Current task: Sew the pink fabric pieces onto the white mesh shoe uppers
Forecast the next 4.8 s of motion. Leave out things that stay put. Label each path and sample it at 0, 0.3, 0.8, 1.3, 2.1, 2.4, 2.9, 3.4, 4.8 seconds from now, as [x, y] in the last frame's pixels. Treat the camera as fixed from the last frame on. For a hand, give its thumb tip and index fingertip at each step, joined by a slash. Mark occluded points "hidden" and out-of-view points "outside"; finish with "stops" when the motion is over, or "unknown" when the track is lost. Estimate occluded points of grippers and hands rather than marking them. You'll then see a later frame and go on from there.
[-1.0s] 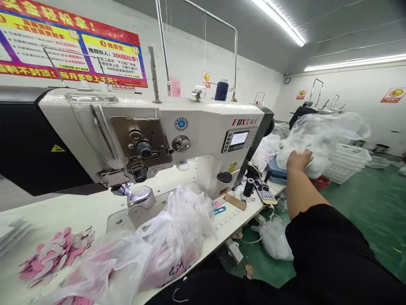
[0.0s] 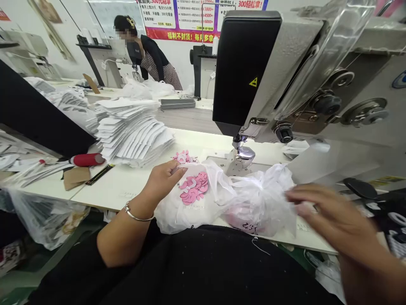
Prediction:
pile of pink and white fabric pieces: [185, 158] [185, 158] [185, 158] [185, 160] [186, 160] [187, 160] [187, 160] [186, 161] [194, 160]
pile of pink fabric pieces: [193, 187] [194, 194] [192, 198] stops
left hand: [186, 169]/[175, 177] [195, 187]/[194, 192] [173, 167]/[171, 165] [179, 166]/[175, 170] [176, 161]/[179, 163] [176, 162]/[180, 163] [175, 159]/[180, 159] [177, 158]/[181, 156] [198, 149]/[191, 144]
right hand: [276, 213]/[265, 194] [220, 208]/[212, 189] [225, 210]/[218, 209] [225, 206]/[219, 206] stops

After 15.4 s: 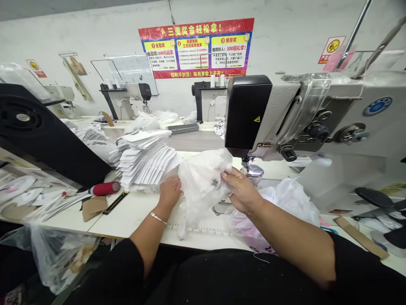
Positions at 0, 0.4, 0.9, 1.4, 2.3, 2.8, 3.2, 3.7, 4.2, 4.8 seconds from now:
white plastic bag: [202, 185] [204, 196] [197, 192] [213, 221] hidden hidden hidden hidden hidden hidden
white plastic bag with black writing: [276, 212] [276, 212] [276, 212] [276, 212] [276, 212] [276, 212] [273, 218] [239, 209] [250, 211] [263, 216]
left hand: [186, 184]/[185, 178] [190, 188]/[200, 181] [177, 188]/[172, 173] [208, 219]/[208, 187] [205, 195]/[204, 193] [246, 209]/[247, 201] [261, 206]/[270, 201] [196, 183]/[197, 183] [209, 218]/[222, 218] [226, 230]/[239, 227]
right hand: [221, 173]/[218, 167] [216, 187]/[214, 183] [234, 186]/[229, 174] [221, 213]/[211, 194] unknown

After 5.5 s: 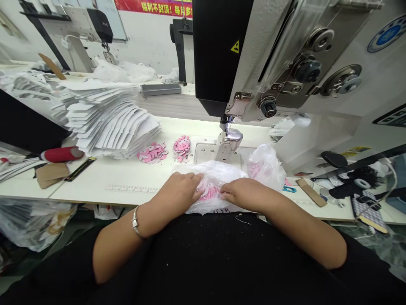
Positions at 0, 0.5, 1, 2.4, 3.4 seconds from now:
white plastic bag with black writing: [219, 185] [223, 183] [223, 181] [232, 194] [232, 194]
left hand: [202, 190]/[203, 176] [201, 179]/[203, 176] unknown
right hand: [222, 196]/[226, 199] [227, 189]/[229, 182] [227, 206]/[219, 180] [217, 171]/[213, 164] [225, 174]/[217, 164]

